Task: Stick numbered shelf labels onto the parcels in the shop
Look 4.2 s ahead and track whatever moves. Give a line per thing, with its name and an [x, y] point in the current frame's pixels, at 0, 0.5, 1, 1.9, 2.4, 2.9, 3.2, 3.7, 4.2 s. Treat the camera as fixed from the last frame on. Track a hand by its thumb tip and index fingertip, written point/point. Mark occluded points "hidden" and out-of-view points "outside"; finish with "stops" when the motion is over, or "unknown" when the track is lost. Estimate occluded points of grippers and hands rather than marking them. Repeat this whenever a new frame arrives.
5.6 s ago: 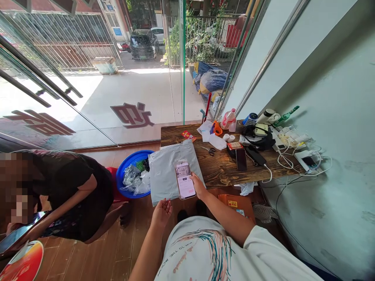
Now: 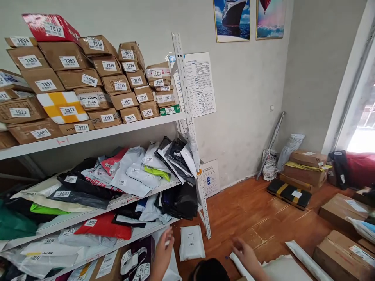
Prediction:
left hand: [174, 236]/[172, 228] [171, 162]/[168, 158] [171, 160]/[171, 153] unknown
right hand: [231, 243]/[231, 242] [175, 156]/[173, 153] [174, 157]/[178, 150] [176, 156]/[176, 152] unknown

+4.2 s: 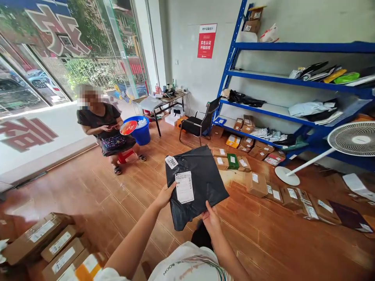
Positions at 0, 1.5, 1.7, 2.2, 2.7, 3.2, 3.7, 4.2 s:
black plastic mailer parcel: [195, 184] [165, 100] [156, 98] [153, 99] [154, 99] [154, 99] [154, 95] [153, 89]
left hand: [176, 182]/[180, 180] [159, 94]/[158, 96] [150, 96]/[149, 98] [149, 94]/[148, 96] [152, 95]/[151, 97] [156, 94]/[154, 96] [154, 93]/[152, 95] [154, 91]/[153, 93]

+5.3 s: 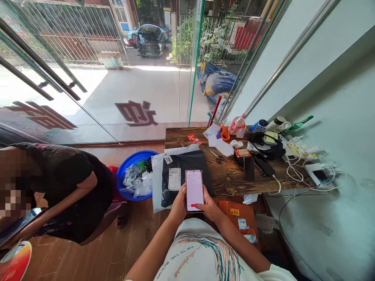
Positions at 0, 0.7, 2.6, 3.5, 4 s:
left hand: [186, 186]/[191, 182] [185, 185]/[189, 180] [181, 178]/[185, 185] [188, 212]/[189, 184] [187, 209]/[187, 182]
right hand: [195, 205]/[197, 183] [194, 204]/[196, 182] [189, 212]/[194, 184] [199, 194]/[199, 181] [194, 204]/[196, 185]

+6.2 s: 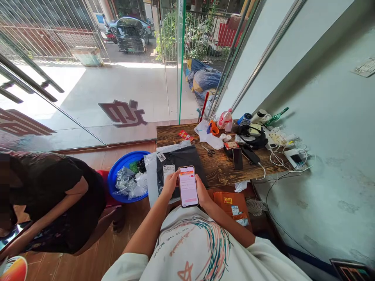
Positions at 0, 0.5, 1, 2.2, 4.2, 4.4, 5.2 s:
smartphone: [188, 187] [195, 182] hidden [218, 171] stops
black plastic mailer parcel: [178, 162] [178, 162] [177, 163] [174, 171] [152, 175] [136, 190] [173, 154]
light grey plastic mailer parcel: [151, 176] [151, 176] [151, 176] [151, 176] [150, 179] [123, 198] [169, 151]
right hand: [196, 174]/[185, 177] [202, 170]/[192, 172] unknown

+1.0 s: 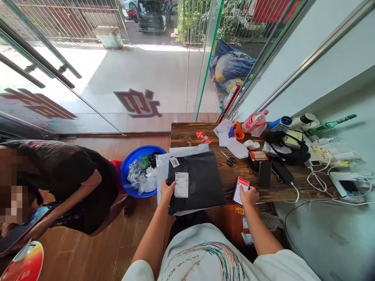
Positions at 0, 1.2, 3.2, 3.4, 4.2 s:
black plastic mailer parcel: [195, 182] [192, 200] [163, 199] [143, 216] [191, 176]
light grey plastic mailer parcel: [163, 173] [163, 173] [160, 180] [133, 197] [182, 152]
left hand: [174, 183]/[170, 179] [169, 208]/[166, 217] [149, 207]/[146, 206] [132, 230]/[127, 230] [168, 179]/[165, 178]

